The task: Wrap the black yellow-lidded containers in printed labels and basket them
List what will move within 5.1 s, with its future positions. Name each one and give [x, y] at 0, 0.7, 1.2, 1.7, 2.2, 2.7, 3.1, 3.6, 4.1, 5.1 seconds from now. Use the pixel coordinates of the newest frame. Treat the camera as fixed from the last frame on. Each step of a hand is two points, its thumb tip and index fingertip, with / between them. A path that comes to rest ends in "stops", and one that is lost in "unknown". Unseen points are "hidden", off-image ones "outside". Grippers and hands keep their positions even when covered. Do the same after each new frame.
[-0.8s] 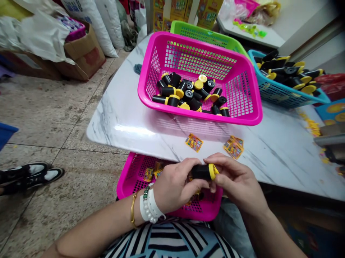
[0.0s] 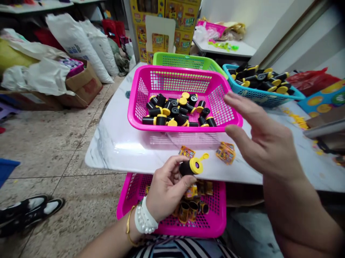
black container with yellow lid: [191, 167] [194, 176] [197, 179] [214, 181] [201, 173] [204, 168] [204, 170] [200, 170] [200, 178] [200, 181]
printed yellow label sleeve: hidden hidden hidden [180, 173] [184, 172] [182, 171] [184, 169] [183, 169] [183, 173] [185, 181]
left hand: [196, 176]/[191, 161] [200, 188]/[196, 172] [198, 187]/[198, 174] [185, 174]/[174, 171] [188, 176]/[175, 166] [186, 172]/[181, 174] [188, 169]/[181, 169] [186, 167]/[180, 172] [187, 171]/[184, 179] [191, 185]/[186, 173]
right hand: [226, 128]/[225, 103] [217, 176]/[191, 168] [193, 188]/[191, 174] [209, 183]/[206, 172] [198, 173]/[194, 167] [204, 168]/[200, 160] [200, 174]/[202, 160] [196, 176]/[200, 161] [194, 185]/[199, 170] [195, 187]/[198, 171]

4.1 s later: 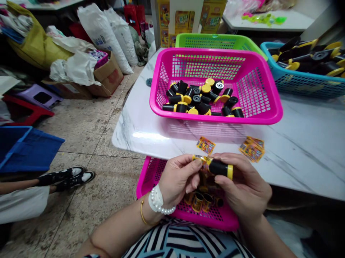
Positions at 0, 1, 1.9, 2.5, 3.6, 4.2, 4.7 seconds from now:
black container with yellow lid: [220, 169] [220, 173] [216, 168] [208, 173] [205, 180] [196, 185] [193, 184]
printed yellow label sleeve: [202, 162] [203, 170] [213, 167] [205, 172] [202, 180] [195, 185] [193, 184]
left hand: [206, 160]/[202, 169] [210, 175]/[204, 163] [215, 162]/[216, 163] [217, 183]/[216, 171] [208, 189]/[204, 177] [199, 193]/[200, 181] [198, 197]/[200, 174]
right hand: [213, 176]/[221, 161] [213, 177]/[219, 162] [221, 177]/[223, 167] [215, 182]/[217, 172] [211, 189]/[215, 178] [202, 194]/[203, 185] [200, 187]/[197, 182]

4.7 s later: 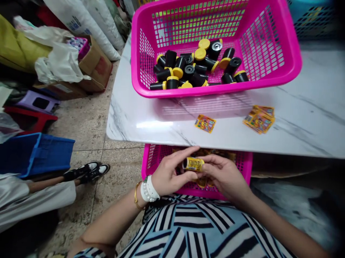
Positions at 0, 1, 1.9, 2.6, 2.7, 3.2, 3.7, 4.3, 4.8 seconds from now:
black container with yellow lid: [194, 165] [189, 172] [190, 176] [191, 175] [191, 175] [197, 176] [194, 181] [201, 176] hidden
printed yellow label sleeve: [194, 165] [189, 172] [189, 176] [190, 174] [190, 174] [196, 176] [193, 180] [201, 176] hidden
left hand: [199, 177]/[200, 154] [189, 170]/[188, 172] [192, 175]/[192, 175] [192, 175]/[191, 168] [192, 171]/[191, 169] [195, 167]/[195, 172] [197, 163]/[193, 173] [196, 158]/[193, 160] [198, 149]/[195, 150]
right hand: [200, 167]/[198, 162] [197, 180]/[191, 172] [194, 179]/[191, 170] [197, 179]/[195, 176] [198, 178]/[197, 178] [200, 178]/[197, 170] [196, 183]/[192, 180] [201, 171]/[197, 164] [205, 120]/[205, 122]

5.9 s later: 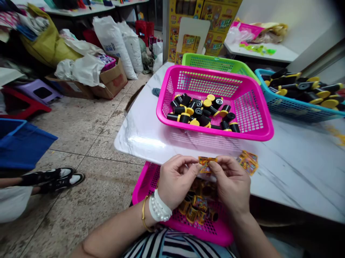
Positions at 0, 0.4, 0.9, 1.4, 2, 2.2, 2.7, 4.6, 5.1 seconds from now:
printed yellow label sleeve: [208, 165] [207, 162] [195, 165] [195, 151] [204, 152] [203, 154] [206, 158] hidden hidden
black container with yellow lid: [234, 128] [234, 128] [234, 128] [237, 118] [221, 152] [219, 156] [221, 162] hidden hidden
left hand: [200, 165]/[199, 165] [197, 164]/[197, 165] [196, 164]/[195, 168] [197, 151]/[193, 155] [203, 151]/[199, 154] [203, 150]/[197, 156] [199, 155]/[196, 155] unknown
right hand: [209, 161]/[212, 164] [210, 160]/[211, 164] [213, 153]/[210, 157] [232, 122]/[233, 117] [221, 153]/[221, 145] [216, 159]/[219, 149] [214, 167]/[223, 157] unknown

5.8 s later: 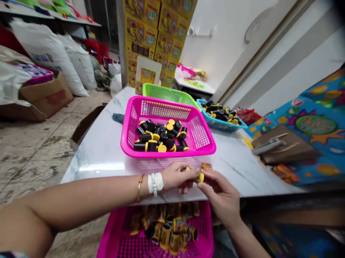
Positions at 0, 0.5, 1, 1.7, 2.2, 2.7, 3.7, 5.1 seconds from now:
printed yellow label sleeve: [195, 174] [196, 186] [198, 188] [187, 212] hidden hidden hidden hidden
black container with yellow lid: [198, 176] [197, 187] [199, 190] [187, 213] hidden hidden hidden hidden
printed yellow label sleeve: hidden [205, 170] [205, 170] [205, 170] [206, 170] [190, 181] [207, 165] hidden
black container with yellow lid: [182, 133] [182, 133] [182, 133] [182, 133] [182, 133] [182, 133] [182, 133] [190, 128]
left hand: [205, 169]/[196, 177] [202, 170]/[197, 188] [208, 180]/[199, 191] [205, 181]/[193, 184] [194, 175]/[188, 178] [195, 173]/[192, 173] [208, 174]/[196, 165] unknown
right hand: [200, 182]/[201, 172] [199, 188]/[200, 182] [204, 191]/[205, 192] [191, 225]/[190, 222] [206, 173]/[205, 175] [193, 175]/[192, 181] [207, 169]/[205, 175] [185, 134]/[184, 130]

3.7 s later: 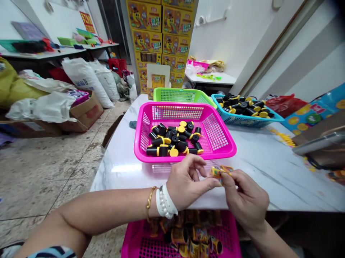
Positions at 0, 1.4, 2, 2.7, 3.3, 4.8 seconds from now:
printed yellow label sleeve: [220, 173] hidden [187, 143] [193, 146] [199, 154] [198, 166]
black container with yellow lid: [196, 134] [202, 129] [210, 142] [212, 146] [216, 157] [204, 169]
right hand: [223, 176]/[221, 182] [198, 136]/[196, 132] [211, 142]/[212, 130] [213, 146]/[213, 140] [211, 160]/[219, 150] [206, 178]/[206, 162]

